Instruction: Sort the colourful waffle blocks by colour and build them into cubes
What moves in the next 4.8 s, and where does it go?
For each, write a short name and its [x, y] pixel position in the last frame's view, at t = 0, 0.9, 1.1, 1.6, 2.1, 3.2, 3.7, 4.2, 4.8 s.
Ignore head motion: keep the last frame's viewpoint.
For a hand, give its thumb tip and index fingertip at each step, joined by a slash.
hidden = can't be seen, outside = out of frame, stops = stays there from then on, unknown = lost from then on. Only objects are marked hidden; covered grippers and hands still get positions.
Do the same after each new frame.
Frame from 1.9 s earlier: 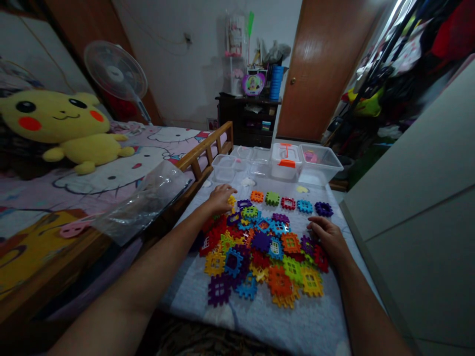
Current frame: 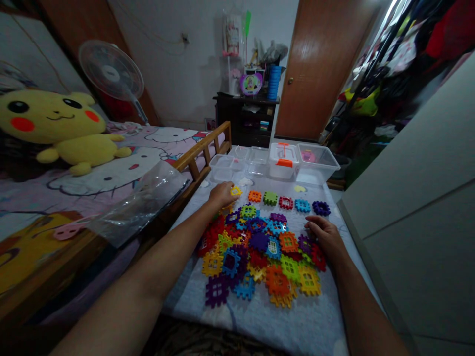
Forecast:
yellow waffle block: hidden [221, 197] [221, 197] [221, 197] [238, 193] [242, 193] hidden hidden hidden
left hand: [238, 197]/[233, 189] [220, 193]/[226, 192] [221, 198]/[226, 187] [220, 203]/[221, 191] [238, 200]/[239, 187] [237, 197]/[248, 187] unknown

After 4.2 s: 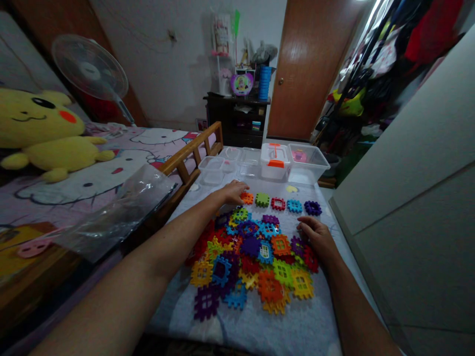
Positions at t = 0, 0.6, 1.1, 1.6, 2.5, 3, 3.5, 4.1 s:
left hand: [242, 204]/[248, 192] [244, 204]/[250, 196] [237, 197]/[243, 185] [229, 202]/[234, 196] [225, 202]/[233, 191] [226, 203]/[232, 196] unknown

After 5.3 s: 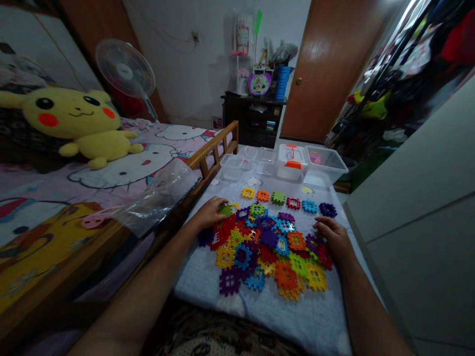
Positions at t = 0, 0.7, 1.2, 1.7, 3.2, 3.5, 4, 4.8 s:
solid green waffle block: [225, 210] [247, 213] [253, 225] [253, 225] [256, 218] [274, 197] hidden hidden
green window waffle block: [257, 210] [257, 210] [258, 210] hidden [258, 214] [276, 195] stops
left hand: [225, 216]/[229, 206] [248, 214]/[253, 214] [246, 219]/[257, 214] unknown

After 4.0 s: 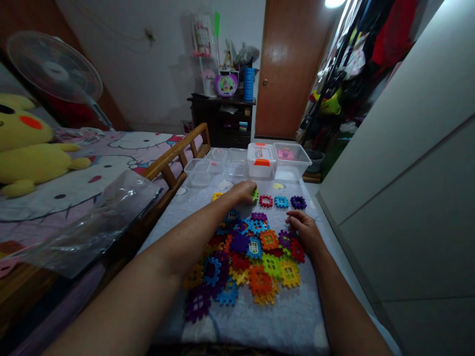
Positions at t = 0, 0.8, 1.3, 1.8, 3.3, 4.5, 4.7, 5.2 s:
left hand: [249, 201]/[253, 195] [245, 201]/[251, 183] [198, 221]/[196, 211] [189, 219]/[189, 216] [233, 235]/[237, 217] [237, 256]/[253, 226] [242, 254]/[256, 224] [246, 250]/[252, 214]
right hand: [289, 219]/[287, 215] [289, 219]/[287, 216] [287, 220]/[286, 216] [285, 222]/[285, 218] [287, 221]/[286, 216] [288, 218]/[288, 214] [275, 228]/[272, 220] [251, 248]/[246, 228]

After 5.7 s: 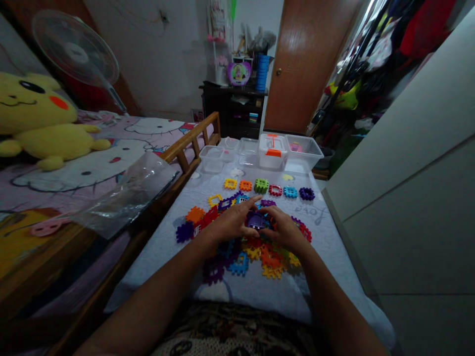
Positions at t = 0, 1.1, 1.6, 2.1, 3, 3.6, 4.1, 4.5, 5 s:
solid purple waffle block: [257, 221] [258, 216] [310, 188] [307, 191] stops
red window waffle block: [201, 230] [201, 230] [201, 230] [201, 230] [201, 230] [198, 230] [202, 220] [203, 213] [211, 202]
left hand: [256, 235]/[262, 197] [250, 223]/[257, 199] [210, 206]/[206, 199] [210, 211]/[207, 205] [210, 210]/[213, 208] [203, 238]/[206, 210] [210, 226]/[212, 216] [211, 217]/[210, 210] [221, 205]/[218, 201]
right hand: [262, 230]/[257, 214] [260, 225]/[257, 207] [313, 195]/[308, 183] [311, 200]/[306, 188] [299, 210]/[297, 206] stops

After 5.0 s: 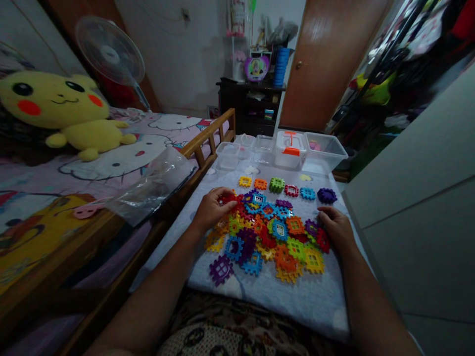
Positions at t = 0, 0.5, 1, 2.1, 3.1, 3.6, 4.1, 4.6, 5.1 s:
red window waffle block: [227, 199] [242, 218] [238, 219] stops
red waffle block: [323, 241] [323, 241] [322, 240] [294, 221] [260, 215] [259, 215] [261, 217] [262, 216] [266, 209]
left hand: [237, 203]/[234, 198] [244, 207]/[253, 201] [224, 203]/[223, 199] [225, 199]/[227, 199] stops
right hand: [319, 213]/[316, 211] [319, 213]/[316, 211] [316, 218]/[315, 216] [292, 229]/[291, 213] [263, 223]/[262, 214] [264, 224]/[262, 214] [266, 226]/[260, 209] [265, 224]/[261, 208] [267, 218]/[269, 207]

